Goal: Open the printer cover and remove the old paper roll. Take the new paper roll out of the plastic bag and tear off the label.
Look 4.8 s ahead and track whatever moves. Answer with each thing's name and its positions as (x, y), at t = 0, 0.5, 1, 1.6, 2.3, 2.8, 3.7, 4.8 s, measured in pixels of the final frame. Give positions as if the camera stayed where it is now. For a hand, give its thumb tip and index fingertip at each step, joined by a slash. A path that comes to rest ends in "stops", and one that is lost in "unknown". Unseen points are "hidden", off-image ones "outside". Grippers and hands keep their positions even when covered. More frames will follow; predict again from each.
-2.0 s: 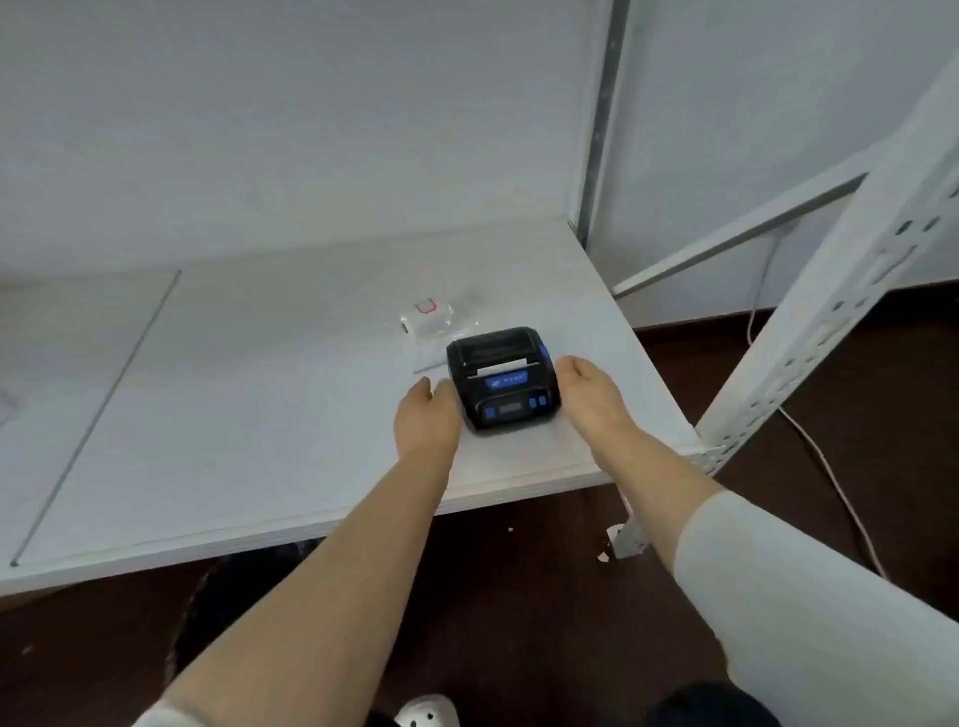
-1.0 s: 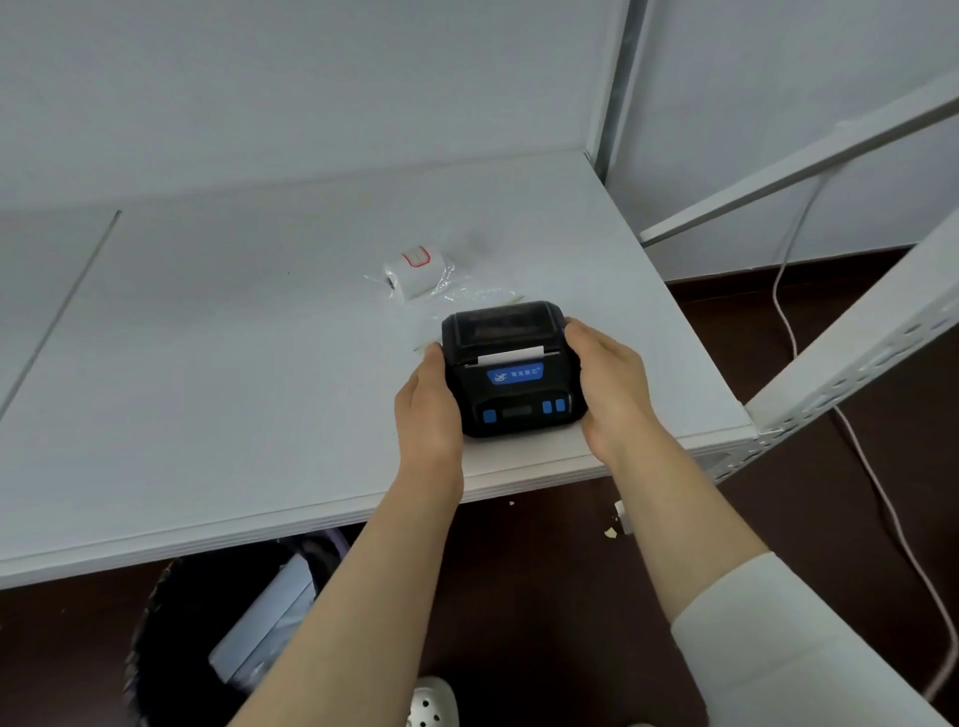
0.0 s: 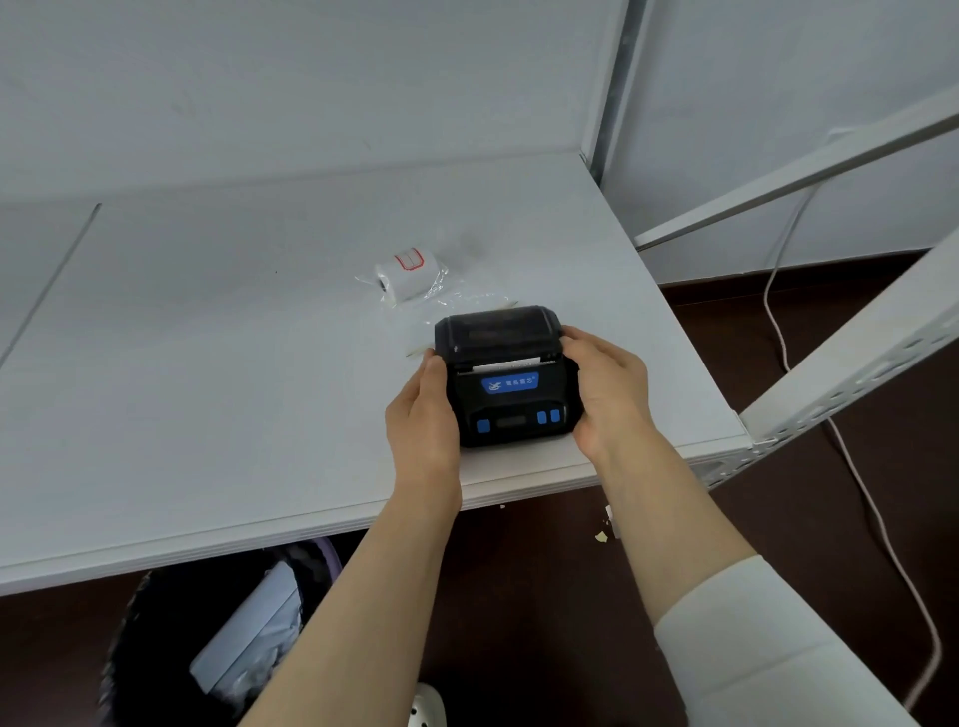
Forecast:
small white paper roll: hidden (494, 342) (494, 342) (475, 339) (330, 388) (308, 365) stops
full white paper roll: (406, 274) (406, 274) (406, 274) (406, 274) (406, 274) hidden hidden (327, 424)
clear plastic zip bag: (433, 298) (433, 298) (433, 298) (433, 298) (433, 298) (323, 340) (361, 314) (281, 495)
left hand: (435, 351)/(471, 360) (435, 350)/(461, 350) (440, 372)/(438, 336) (474, 351)/(444, 293) (292, 359)/(322, 395) (256, 311)/(262, 332) (261, 267)/(302, 278) (287, 422)/(296, 453)
right hand: (553, 344)/(547, 327) (558, 337)/(556, 321) (534, 360)/(529, 325) (534, 297)/(505, 292) (393, 350)/(384, 326) (347, 279)/(328, 260) (388, 279)/(383, 266) (402, 449)/(457, 391)

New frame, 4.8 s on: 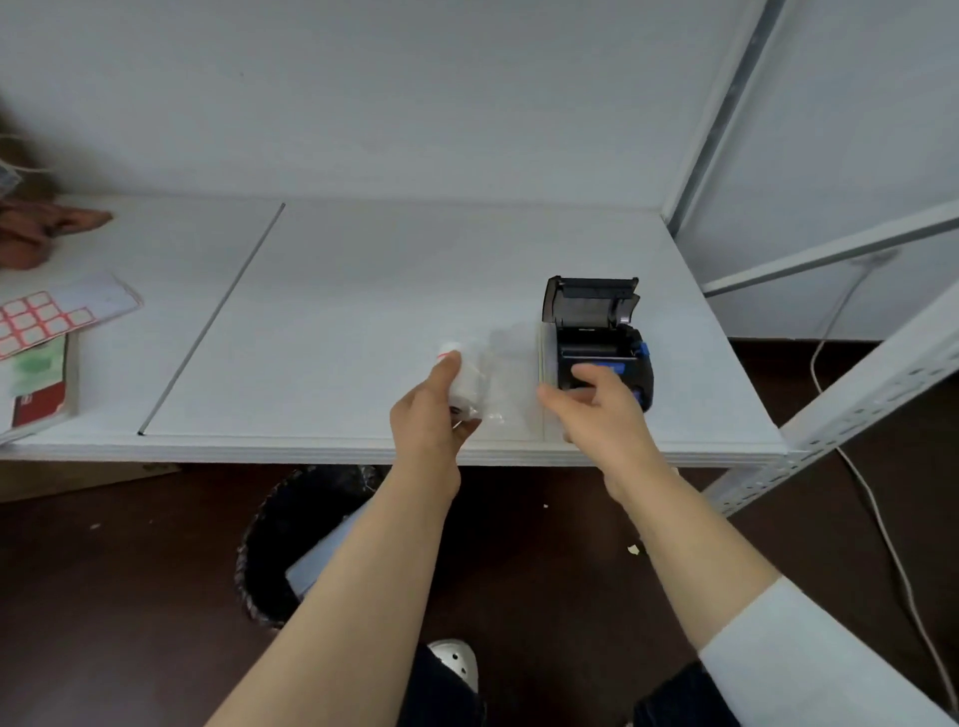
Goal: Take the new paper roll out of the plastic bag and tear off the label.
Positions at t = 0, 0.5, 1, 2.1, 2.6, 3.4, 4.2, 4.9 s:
clear plastic zip bag: (499, 379) (488, 368) (503, 371) (502, 362) (493, 359) (491, 368) (476, 368) (465, 350)
red-bordered sticker label: hidden (449, 370) hidden hidden hidden (475, 368) (485, 383) hidden
left hand: (462, 359)/(464, 382) (466, 355)/(455, 380) (486, 368)/(495, 355) (482, 351)/(483, 364) (466, 352)/(449, 329) (438, 328)/(453, 331) (425, 331)/(450, 362) (463, 343)/(448, 341)
right hand: (537, 389)/(570, 363) (522, 371)/(507, 371) (513, 380)/(504, 378) (516, 379)/(511, 383) (534, 374)/(520, 350) (510, 335)/(539, 321) (513, 349)/(484, 354) (491, 347)/(485, 331)

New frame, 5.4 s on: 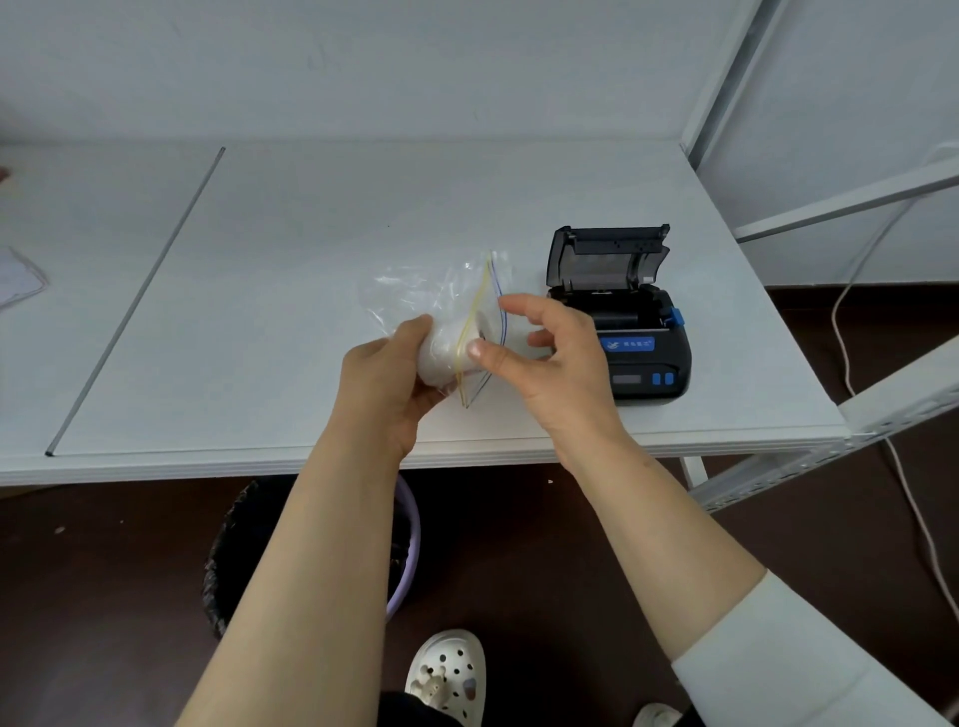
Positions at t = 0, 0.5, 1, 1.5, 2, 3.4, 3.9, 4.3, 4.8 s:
full white paper roll: (454, 349) (456, 349) (503, 317) (501, 316) (498, 317) (481, 328) stops
clear plastic zip bag: (442, 318) (442, 318) (367, 321) (352, 294) stops
red-bordered sticker label: hidden hidden (506, 341) (505, 339) (507, 329) (485, 323) stops
left hand: (434, 318)/(442, 335) (424, 321)/(439, 334) (382, 317)/(378, 325) (408, 354)/(400, 309) (483, 310)/(495, 316) (498, 323)/(506, 306) stops
right hand: (471, 340)/(495, 297) (448, 361)/(469, 321) (511, 313)/(529, 296) (515, 311)/(527, 294) (546, 279)/(519, 302) (508, 322)/(514, 309) (509, 321)/(512, 310) (508, 321)/(511, 312) (507, 323)/(514, 319)

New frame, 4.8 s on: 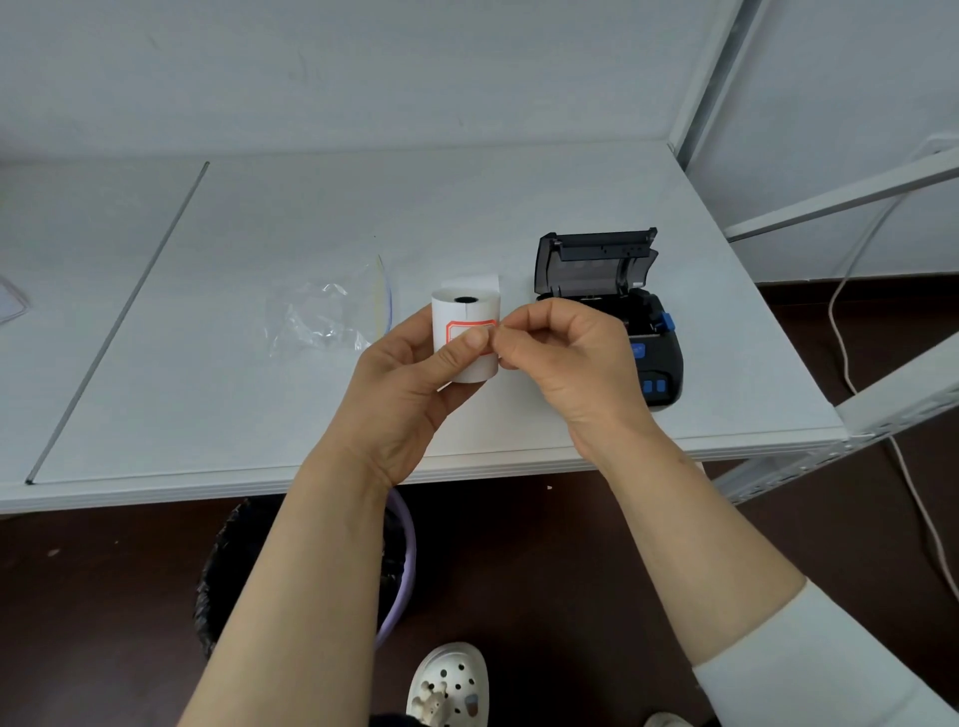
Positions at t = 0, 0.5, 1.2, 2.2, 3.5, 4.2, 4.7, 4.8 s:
full white paper roll: (465, 336) (458, 332) (458, 334) (456, 352) (441, 345) stops
left hand: (479, 338)/(492, 315) (475, 334)/(481, 310) (478, 336)/(483, 315) (496, 347)/(498, 334) (461, 329)/(479, 313) (453, 321)/(472, 320) (460, 324)/(476, 323) (465, 324)/(478, 320)
right hand: (491, 336)/(497, 333) (494, 332)/(488, 326) (493, 342)/(489, 334) (497, 345)/(498, 343) (514, 329)/(512, 305) (474, 338)/(464, 331) (478, 334)/(472, 342) (481, 333)/(476, 339)

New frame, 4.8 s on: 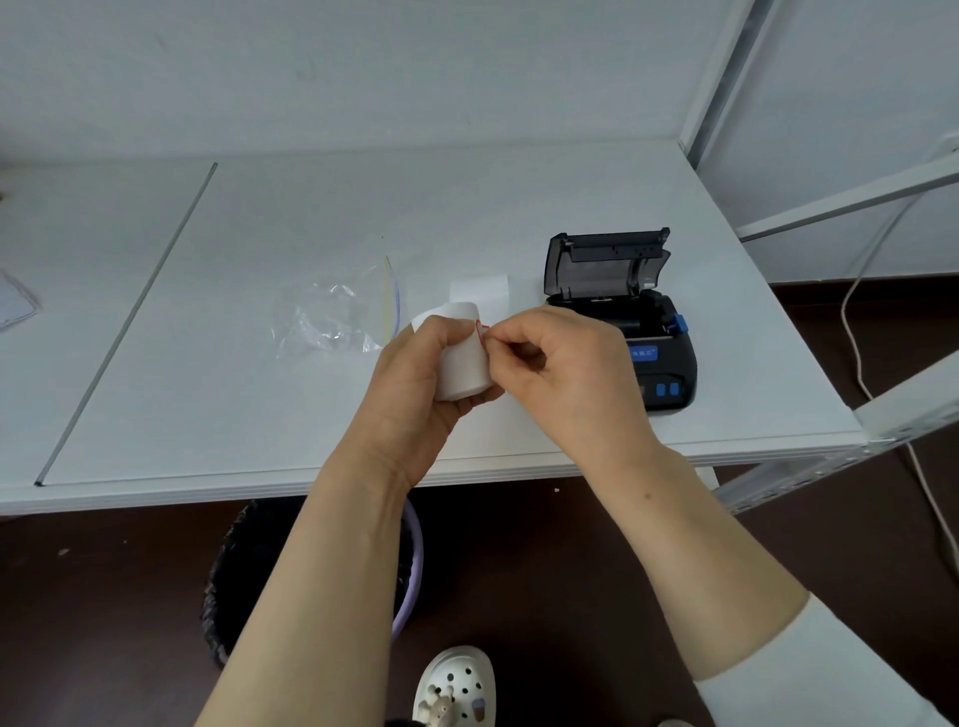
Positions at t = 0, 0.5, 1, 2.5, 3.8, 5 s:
red-bordered sticker label: (482, 331) (482, 335) (490, 348) (479, 359) (480, 367) (469, 373)
left hand: (475, 326)/(489, 322) (472, 333)/(487, 325) (482, 338)/(497, 339) (462, 307)/(489, 347) (486, 320)/(499, 367) (471, 318)/(492, 361)
right hand: (492, 335)/(487, 341) (485, 341)/(481, 350) (493, 364)/(498, 363) (479, 345)/(476, 336) (483, 358)/(492, 356) (473, 358)/(493, 358)

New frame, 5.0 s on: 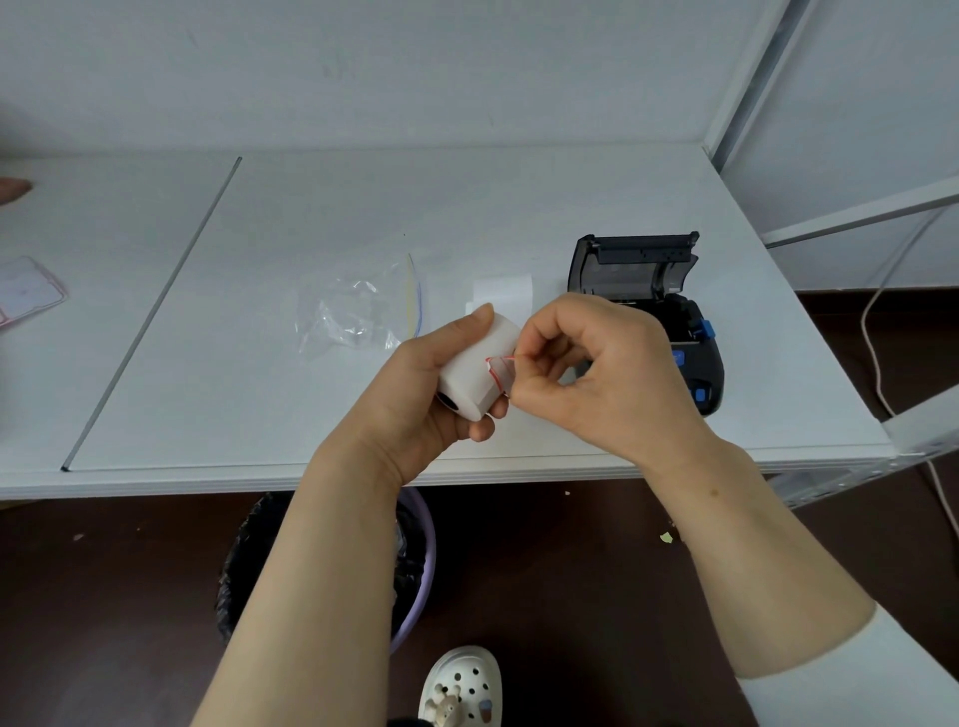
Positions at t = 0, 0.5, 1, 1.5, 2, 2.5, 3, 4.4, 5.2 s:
red-bordered sticker label: (499, 373) (501, 374) (497, 375) (509, 392) (507, 390) (509, 391) (505, 385) (499, 379) (497, 322)
left hand: (503, 318)/(523, 362) (502, 315)/(526, 359) (495, 316)/(516, 360) (494, 342)/(526, 369) (488, 338)/(525, 366) (490, 341)/(519, 364) (489, 339)/(520, 367) (481, 347)/(505, 368) (467, 330)/(490, 349)
right hand: (503, 358)/(523, 358) (507, 359)/(523, 357) (488, 370)/(485, 350) (505, 369)/(498, 368) (510, 371)/(505, 363) (511, 375)/(506, 366) (508, 370)/(504, 365) (510, 362)/(508, 363) (499, 381)/(502, 313)

